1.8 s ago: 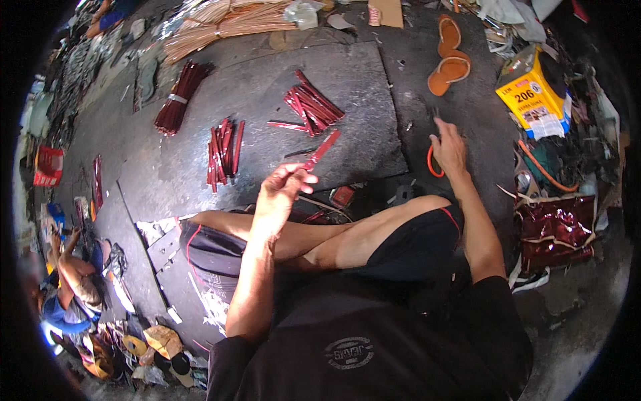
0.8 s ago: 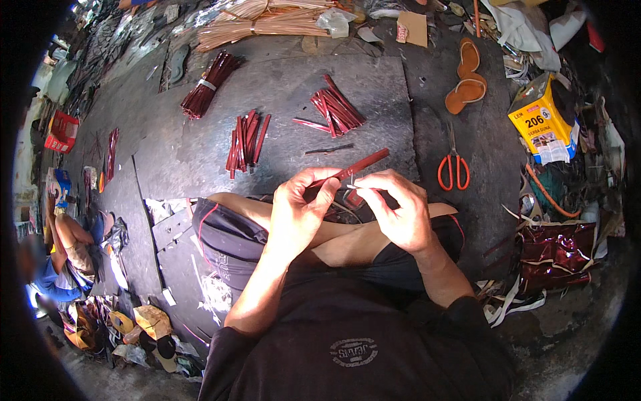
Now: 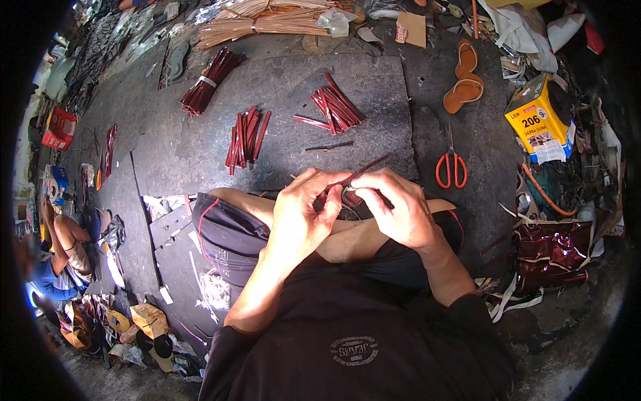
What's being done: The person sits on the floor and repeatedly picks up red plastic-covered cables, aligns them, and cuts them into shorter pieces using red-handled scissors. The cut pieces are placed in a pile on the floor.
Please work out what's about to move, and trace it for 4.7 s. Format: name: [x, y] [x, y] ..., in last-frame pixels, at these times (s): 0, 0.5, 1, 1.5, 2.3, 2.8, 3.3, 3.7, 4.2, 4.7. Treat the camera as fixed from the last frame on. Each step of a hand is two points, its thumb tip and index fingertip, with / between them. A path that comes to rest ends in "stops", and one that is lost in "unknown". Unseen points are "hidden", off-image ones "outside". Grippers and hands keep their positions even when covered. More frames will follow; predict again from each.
shiny dark red strip: [351, 178] [351, 170] [351, 175] [352, 178] [354, 180] [354, 185] [354, 196] [355, 198] [355, 205] [355, 205]
small metal buckle: [349, 185] [351, 178] [349, 181] [351, 183] [353, 187] [352, 191] [354, 201] stops
left hand: [342, 190]/[345, 174] [349, 191]/[342, 172] [348, 195]/[344, 174] [353, 198]/[346, 177] [351, 198]/[349, 179] [353, 203]/[351, 183] [350, 212]/[354, 190] [342, 210]/[346, 193] [344, 213]/[342, 199] [348, 214]/[343, 200]
right hand: [363, 191]/[362, 183] [359, 191]/[362, 177] [357, 192]/[360, 178] [360, 194]/[363, 182] [364, 195]/[366, 188] [362, 201]/[364, 191] [365, 208]/[367, 195] [364, 205]/[367, 193] [364, 208]/[368, 198] [361, 211]/[367, 192]

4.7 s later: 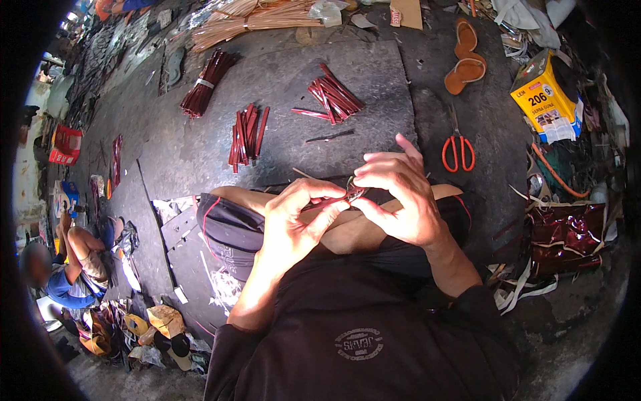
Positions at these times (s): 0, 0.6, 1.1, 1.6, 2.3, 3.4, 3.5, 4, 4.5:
shiny dark red strip: [351, 195] [353, 200] [345, 190] [342, 198] [333, 175] [342, 187] [342, 189] [344, 189] [341, 202]
small metal buckle: [353, 193] [354, 200] [348, 188] [345, 195] [338, 189] [343, 192] [343, 193] [345, 191] [341, 204]
left hand: [345, 205]/[338, 191] [342, 212]/[342, 198] [336, 202]/[329, 192] [339, 196]/[334, 170] [332, 172]/[336, 170] [335, 197]/[340, 181] [336, 198]/[341, 182] [350, 206]/[345, 183] [337, 212]/[342, 190]
right hand: [358, 201]/[362, 181] [360, 209]/[361, 189] [372, 188]/[388, 174] [348, 204]/[354, 189] [339, 201]/[348, 189] [350, 204]/[350, 189] [352, 204]/[351, 190] [354, 200]/[352, 188] [359, 209]/[353, 182]

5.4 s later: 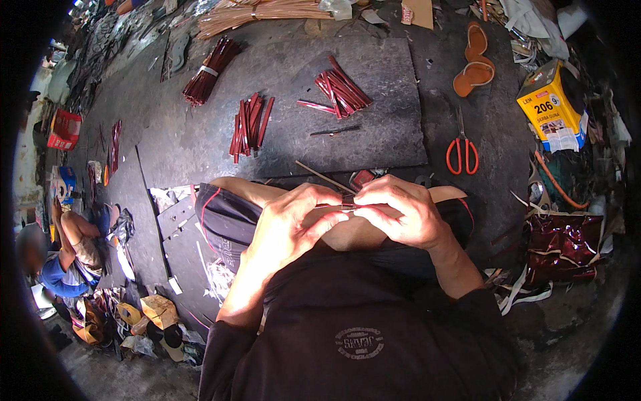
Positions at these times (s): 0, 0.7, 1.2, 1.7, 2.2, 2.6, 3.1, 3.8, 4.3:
shiny dark red strip: [348, 203] [351, 211] [353, 203] [344, 207] [344, 205] [342, 197] [348, 190] [344, 203] [234, 163]
small metal buckle: [348, 203] [351, 212] [353, 202] [345, 205] [344, 204] [343, 199] [351, 190] [371, 199] [386, 206]
left hand: [341, 217]/[336, 198] [343, 224]/[343, 209] [344, 216]/[340, 202] [342, 219]/[339, 194] [341, 218]/[332, 204] [338, 211]/[323, 197] [339, 211]/[338, 193] [343, 221]/[341, 202] [262, 170]/[268, 168]
right hand: [363, 213]/[364, 201] [362, 221]/[363, 209] [363, 212]/[370, 200] [359, 212]/[362, 200] [358, 205]/[357, 195] [361, 198]/[371, 172] [350, 204]/[359, 180] [344, 233]/[351, 215] [375, 218]/[385, 200]

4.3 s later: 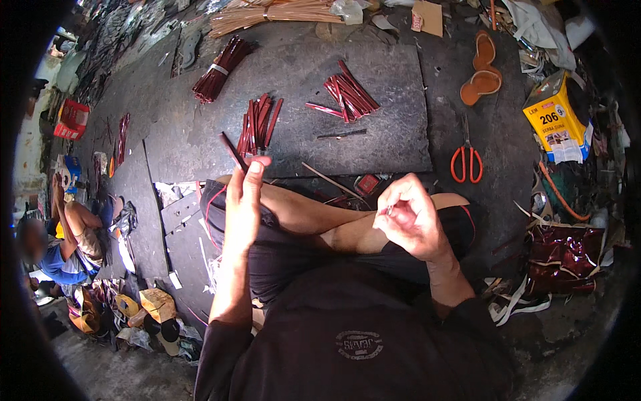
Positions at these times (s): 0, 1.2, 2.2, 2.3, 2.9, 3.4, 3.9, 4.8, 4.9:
shiny dark red strip: [241, 162] [332, 204] [327, 198] [324, 193] [331, 171] [347, 176] [354, 178] [360, 179] [360, 179]
small metal buckle: [389, 211] [364, 194] [365, 197] [365, 196] [370, 184] [362, 183] [360, 183] [365, 185] [366, 185]
left hand: [269, 170]/[275, 169] [351, 207]/[349, 190] [355, 206]/[357, 186] [353, 206]/[355, 189] [337, 193]/[350, 170] [345, 193]/[346, 171] [349, 199]/[354, 175] [353, 202]/[360, 177] [354, 203]/[361, 177]
right hand: [378, 221]/[388, 204] [366, 206]/[367, 187] [372, 207]/[369, 188] [370, 207]/[369, 187] [376, 195]/[375, 173] [371, 193]/[370, 173] [368, 194]/[368, 173] [373, 194]/[373, 177] [374, 195]/[373, 179]

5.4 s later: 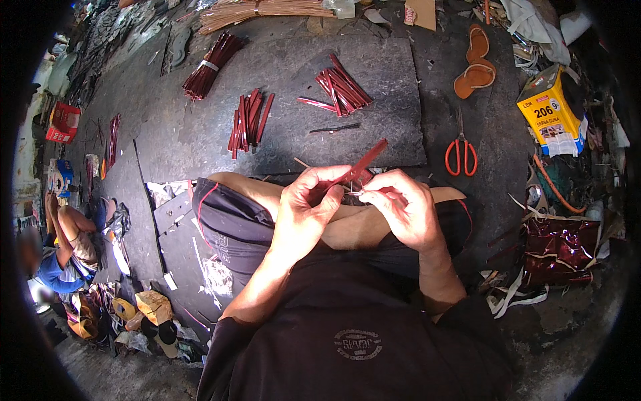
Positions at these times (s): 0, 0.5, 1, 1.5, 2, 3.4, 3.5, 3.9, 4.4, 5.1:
shiny dark red strip: [353, 172] [355, 177] [352, 178] [354, 180] [355, 196] [355, 193] [354, 193] [352, 189] [353, 193] [354, 215]
small metal buckle: [355, 186] [355, 187] [354, 185] [355, 186] [354, 200] [358, 195] [357, 198] [354, 191] [354, 192] [359, 215]
left hand: [342, 190]/[349, 170] [341, 193]/[349, 173] [355, 198]/[351, 172] [355, 199]/[354, 176] [348, 211]/[353, 189] [350, 207]/[346, 187] [347, 205]/[347, 183] [338, 195]/[343, 183] [345, 205]/[343, 190] [348, 227]/[341, 213]
right hand: [370, 195]/[370, 187] [368, 194]/[368, 186] [368, 192]/[365, 181] [369, 193]/[365, 181] [365, 205]/[372, 175] [366, 203]/[368, 190] [365, 204]/[365, 191] [362, 201]/[368, 190] [356, 207]/[365, 185] [363, 226]/[371, 207]

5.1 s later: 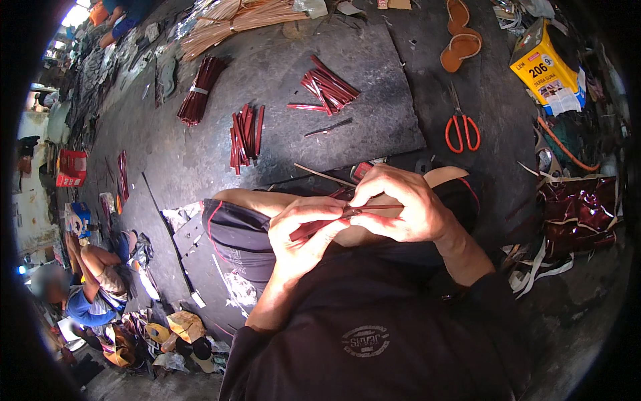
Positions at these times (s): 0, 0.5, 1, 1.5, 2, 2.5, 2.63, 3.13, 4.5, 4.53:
shiny dark red strip: [348, 213] [350, 228] [346, 196] [346, 193] [342, 192] [345, 192] [346, 191] [346, 191] [342, 194] [341, 195]
small metal buckle: [353, 212] [353, 228] [352, 198] [349, 194] [348, 192] [350, 192] [351, 192] [353, 192] [344, 196] [344, 197]
left hand: [345, 224]/[334, 213] [349, 235]/[338, 224] [333, 203]/[328, 185] [339, 201]/[331, 183] [328, 198]/[323, 177] [335, 201]/[328, 179] [336, 201]/[329, 179] [331, 198]/[327, 179] [335, 198]/[332, 190] [334, 199]/[331, 191]
right hand: [358, 222]/[362, 202] [364, 236]/[367, 216] [363, 209]/[365, 201] [361, 197]/[358, 183] [359, 199]/[362, 187] [362, 199]/[365, 187] [362, 199]/[366, 186] [367, 197]/[367, 182] [350, 202]/[353, 192] [350, 203]/[353, 193]

